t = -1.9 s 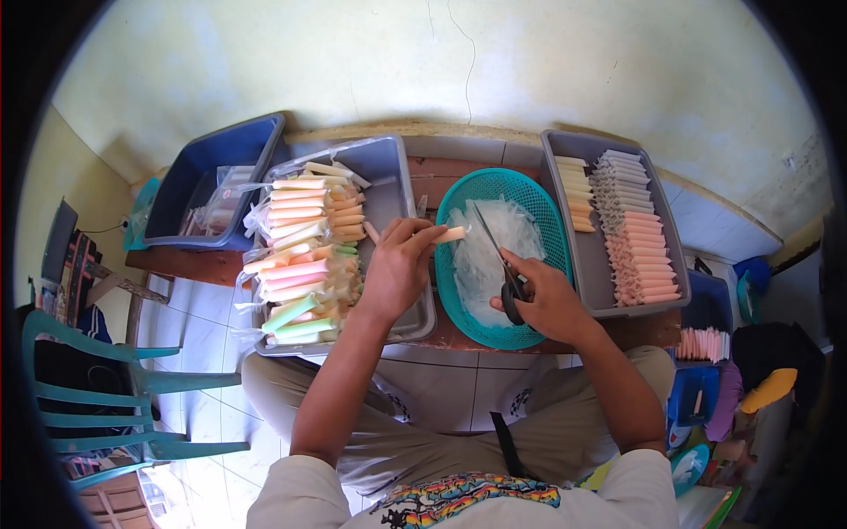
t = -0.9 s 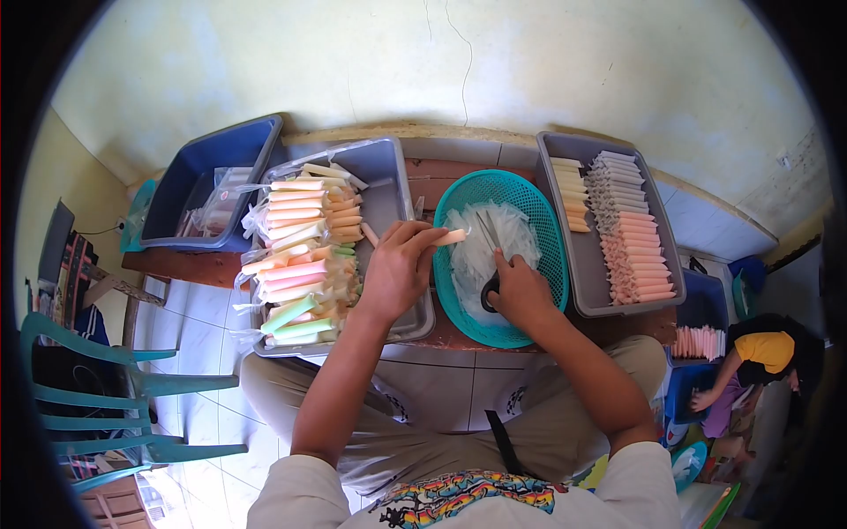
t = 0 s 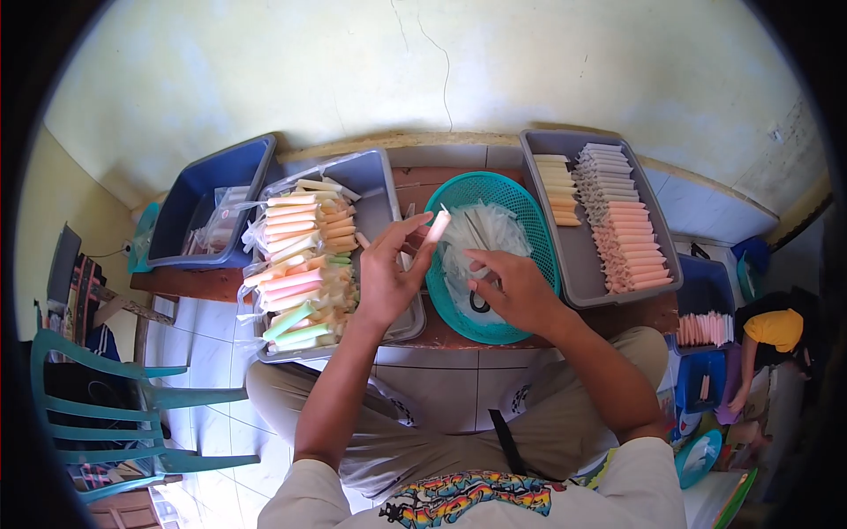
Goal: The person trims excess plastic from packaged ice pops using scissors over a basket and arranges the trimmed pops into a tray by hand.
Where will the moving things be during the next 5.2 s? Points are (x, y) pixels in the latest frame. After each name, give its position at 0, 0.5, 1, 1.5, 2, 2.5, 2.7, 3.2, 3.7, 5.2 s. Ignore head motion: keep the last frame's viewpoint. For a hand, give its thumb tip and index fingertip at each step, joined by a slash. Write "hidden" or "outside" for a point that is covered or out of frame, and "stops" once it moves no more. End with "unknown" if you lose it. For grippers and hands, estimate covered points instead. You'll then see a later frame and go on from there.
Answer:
pale orange ice pop: (435, 231) (540, 220) (581, 205) (562, 212) (562, 217) (561, 220) (562, 221) (563, 221) (571, 219) hidden
left hand: (427, 245)/(429, 216) (542, 235)/(535, 191) (567, 212)/(565, 189) (551, 220)/(556, 213) (551, 233)/(540, 227) (549, 235)/(540, 233) (551, 236)/(542, 233) (551, 238)/(541, 235) (562, 220)/(563, 211) (386, 279)/(383, 261)
right hand: (472, 286)/(468, 257) (547, 244)/(548, 226) (596, 216)/(592, 208) (578, 215)/(572, 213) (570, 220)/(566, 219) (570, 219)/(566, 220) (573, 219)/(568, 220) (569, 217)/(565, 218) (579, 215)/(572, 208) (417, 302)/(405, 273)

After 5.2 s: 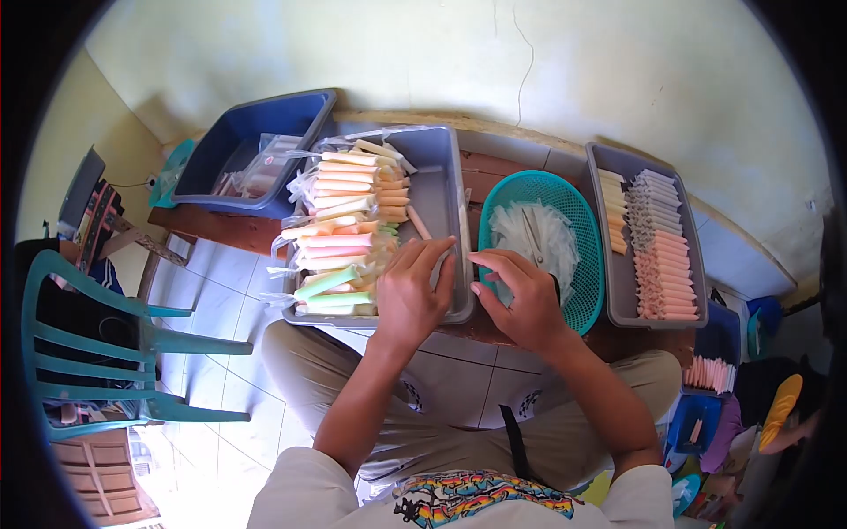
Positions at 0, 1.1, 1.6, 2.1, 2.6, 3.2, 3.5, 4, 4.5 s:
pale orange ice pop: hidden (357, 229) (359, 225) (366, 217) (381, 201) (410, 202) (446, 218) (509, 225) (547, 233)
left hand: (448, 258)/(450, 240) (341, 224)/(342, 215) (345, 223)/(347, 213) (341, 218)/(341, 209) (365, 218)/(361, 198) (391, 217)/(382, 193) (434, 223)/(425, 198) (508, 230)/(507, 211) (543, 248)/(547, 223)
right hand: (478, 288)/(473, 257) (375, 232)/(371, 219) (375, 230)/(372, 216) (389, 212)/(388, 202) (403, 195)/(403, 181) (436, 210)/(436, 191) (465, 240)/(472, 222) (524, 249)/(523, 228) (563, 226)/(561, 213)

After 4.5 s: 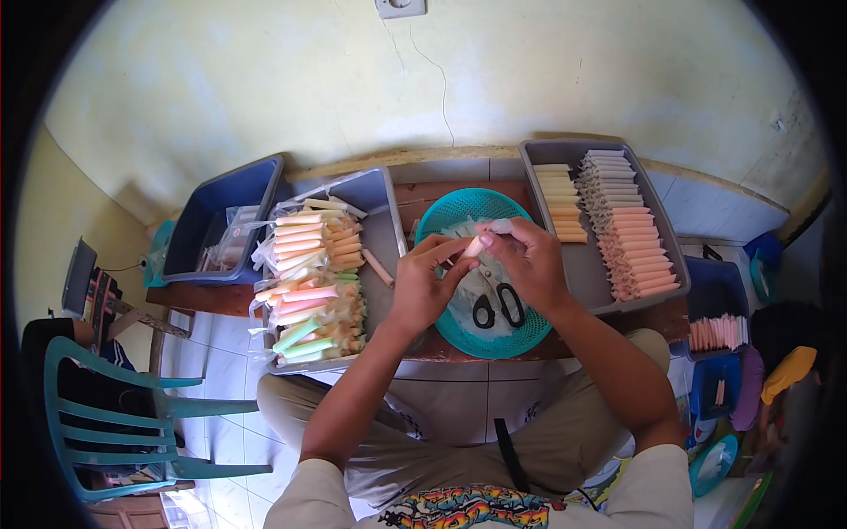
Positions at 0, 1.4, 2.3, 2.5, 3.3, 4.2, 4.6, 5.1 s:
pale orange ice pop: (472, 249) (443, 256) (439, 255) (432, 250) (429, 247) (434, 253) stops
left hand: (473, 264)/(472, 239) (435, 271)/(443, 242) (432, 270)/(440, 241) (428, 266)/(432, 239) (420, 262)/(423, 237) (429, 266)/(435, 241) (429, 271)/(433, 250) (428, 272)/(434, 253)
right hand: (483, 238)/(482, 226) (494, 231)/(484, 228) (485, 312)/(493, 265) (490, 311)/(495, 264) (474, 329)/(471, 261) (461, 321)/(476, 258) (461, 323)/(480, 264) (462, 325)/(480, 269)

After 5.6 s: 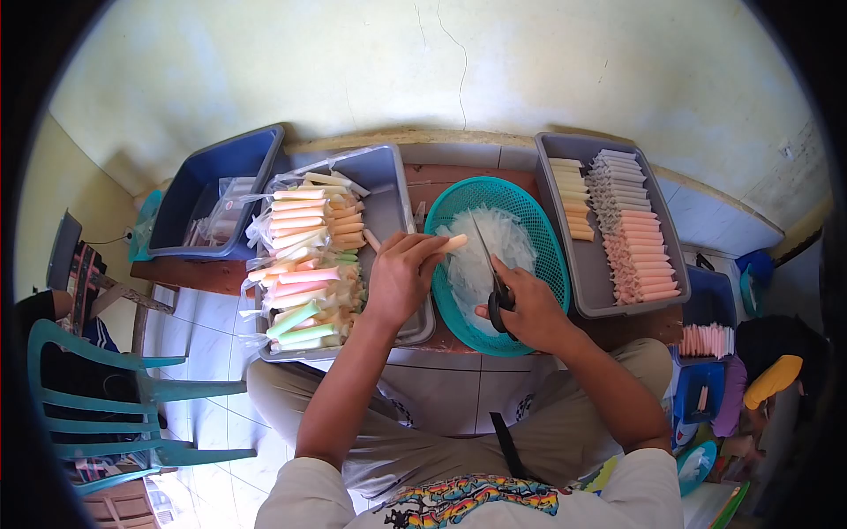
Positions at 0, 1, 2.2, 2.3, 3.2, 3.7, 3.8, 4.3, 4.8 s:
black-handled scissors: (495, 278) (491, 263) (504, 296) stops
pale orange ice pop: (447, 246) (446, 240) (522, 219) (542, 217) (580, 223) (581, 230) stops
left hand: (439, 259)/(445, 240) (438, 251)/(443, 228) (524, 232)/(520, 189) (543, 226)/(534, 185) (574, 222)/(571, 221) (564, 236)/(556, 235) (564, 236)/(556, 235) (568, 239)/(558, 237) (570, 232)/(569, 223)
right hand: (476, 314)/(493, 257) (487, 305)/(494, 260) (525, 259)/(527, 237) (549, 250)/(551, 233) (594, 226)/(590, 228) (589, 232)/(586, 235) (589, 231)/(586, 232) (590, 232)/(586, 231) (596, 228)/(591, 225)

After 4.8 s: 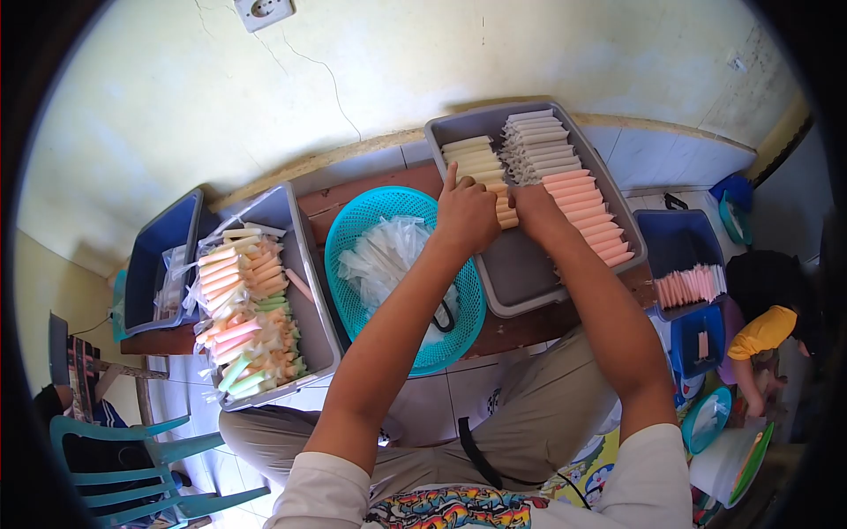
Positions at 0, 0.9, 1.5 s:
left hand: (484, 219)/(483, 209) (402, 239)/(396, 220) (299, 310)/(290, 294)
right hand: (520, 204)/(514, 202) (440, 227)/(431, 190) (337, 313)/(317, 279)

